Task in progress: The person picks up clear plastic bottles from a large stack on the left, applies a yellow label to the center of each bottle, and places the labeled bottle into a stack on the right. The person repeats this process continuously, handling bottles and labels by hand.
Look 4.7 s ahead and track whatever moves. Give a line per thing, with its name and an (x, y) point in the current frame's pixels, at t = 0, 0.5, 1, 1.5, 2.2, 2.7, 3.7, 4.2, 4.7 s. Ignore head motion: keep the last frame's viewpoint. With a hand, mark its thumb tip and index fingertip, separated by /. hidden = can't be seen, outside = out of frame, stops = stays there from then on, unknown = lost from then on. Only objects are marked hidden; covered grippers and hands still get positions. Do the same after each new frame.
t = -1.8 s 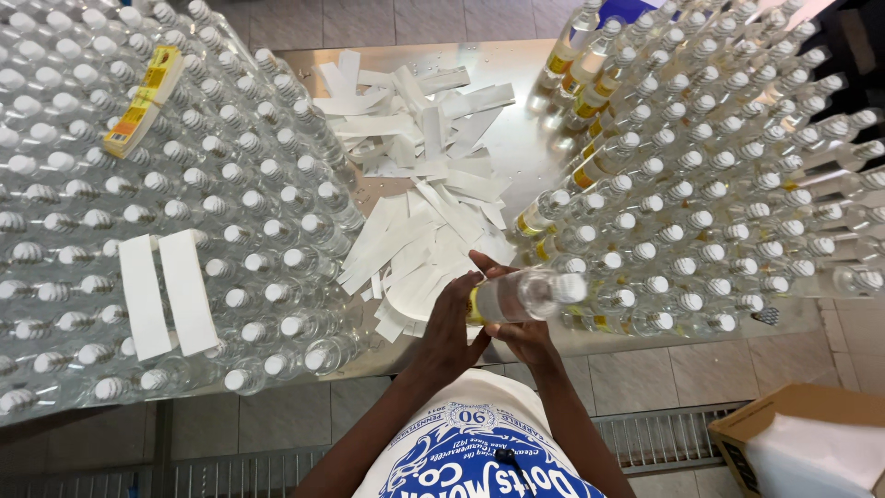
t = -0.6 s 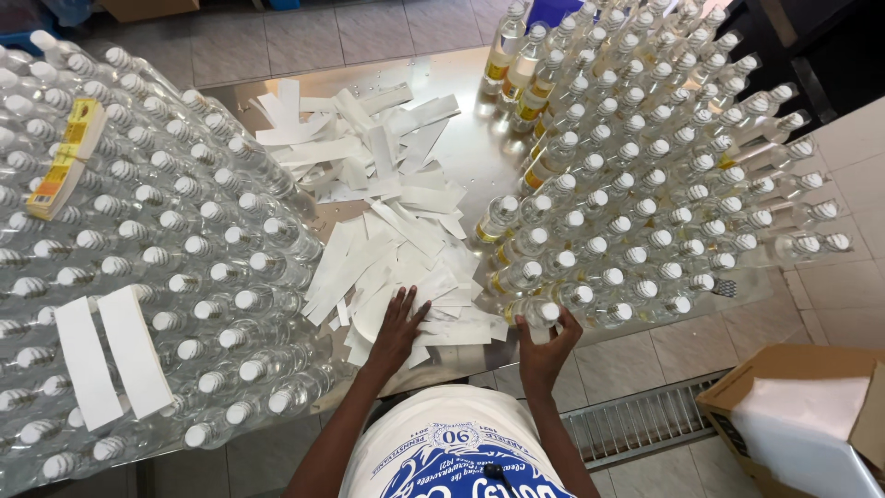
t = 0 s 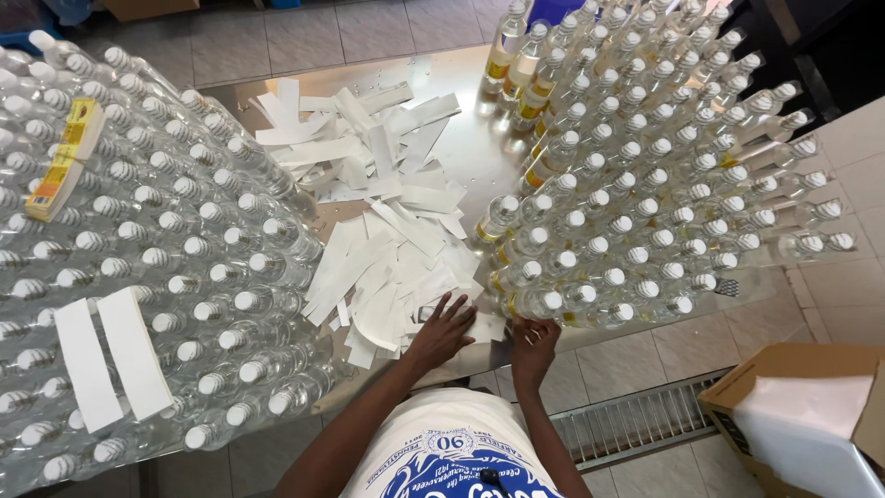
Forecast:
clear unlabeled bottle: (299, 390) (299, 390) (299, 390) (298, 391) (388, 274) (378, 280) (338, 302) stops
yellow label: (87, 364) (87, 364) (87, 364) (85, 356) (1, 377) (352, 302) (448, 260) (433, 266) (427, 257)
white label backing strip: (87, 364) (87, 364) (87, 364) (85, 356) (1, 377) (352, 302) (448, 260) (433, 266) (427, 257)
bunch of white paper scraps: (445, 307) (423, 291) (412, 315) (421, 321) stops
left hand: (481, 342)/(477, 315) (455, 334)/(454, 318) (346, 372)/(335, 349) (114, 377)/(90, 375) (32, 385)/outside (354, 309)/(346, 295) (361, 363)/(371, 378) unknown
right hand: (519, 319)/(541, 317) (437, 276)/(461, 254) (425, 283)/(423, 265) (306, 420)/(301, 368) (389, 289)/(420, 266) (386, 271)/(418, 260) (464, 242)/(461, 233) (444, 247)/(443, 235) (449, 255)/(454, 248)

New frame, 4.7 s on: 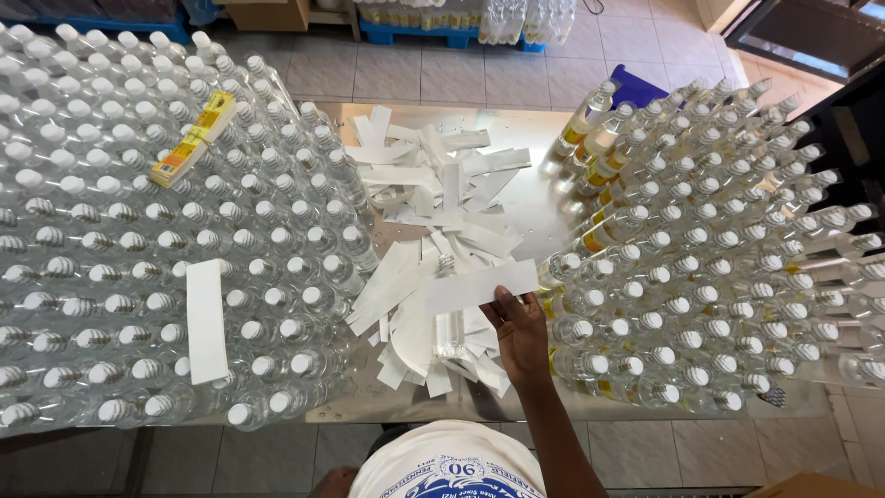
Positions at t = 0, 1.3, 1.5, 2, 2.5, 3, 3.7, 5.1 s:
yellow label: (481, 286) (458, 333) (460, 333) (468, 330) (466, 327) (458, 338) (478, 352) (516, 299)
white label backing strip: (481, 286) (455, 330) (458, 333) (464, 329) (461, 327) (453, 340) (467, 342) (409, 311)
left hand: (365, 454)/(363, 473) (449, 312)/(451, 305) (457, 318)/(460, 311) (462, 321)/(468, 315) (448, 317)/(455, 311) (452, 320)/(450, 298) (460, 324)/(469, 312) (370, 326)/(376, 324)
right hand: (502, 289)/(507, 284) (457, 318)/(461, 299) (467, 312)/(466, 305) (476, 315)/(472, 311) (476, 322)/(471, 322) (480, 329)/(475, 325) (475, 331)/(468, 330) (556, 304)/(550, 295)

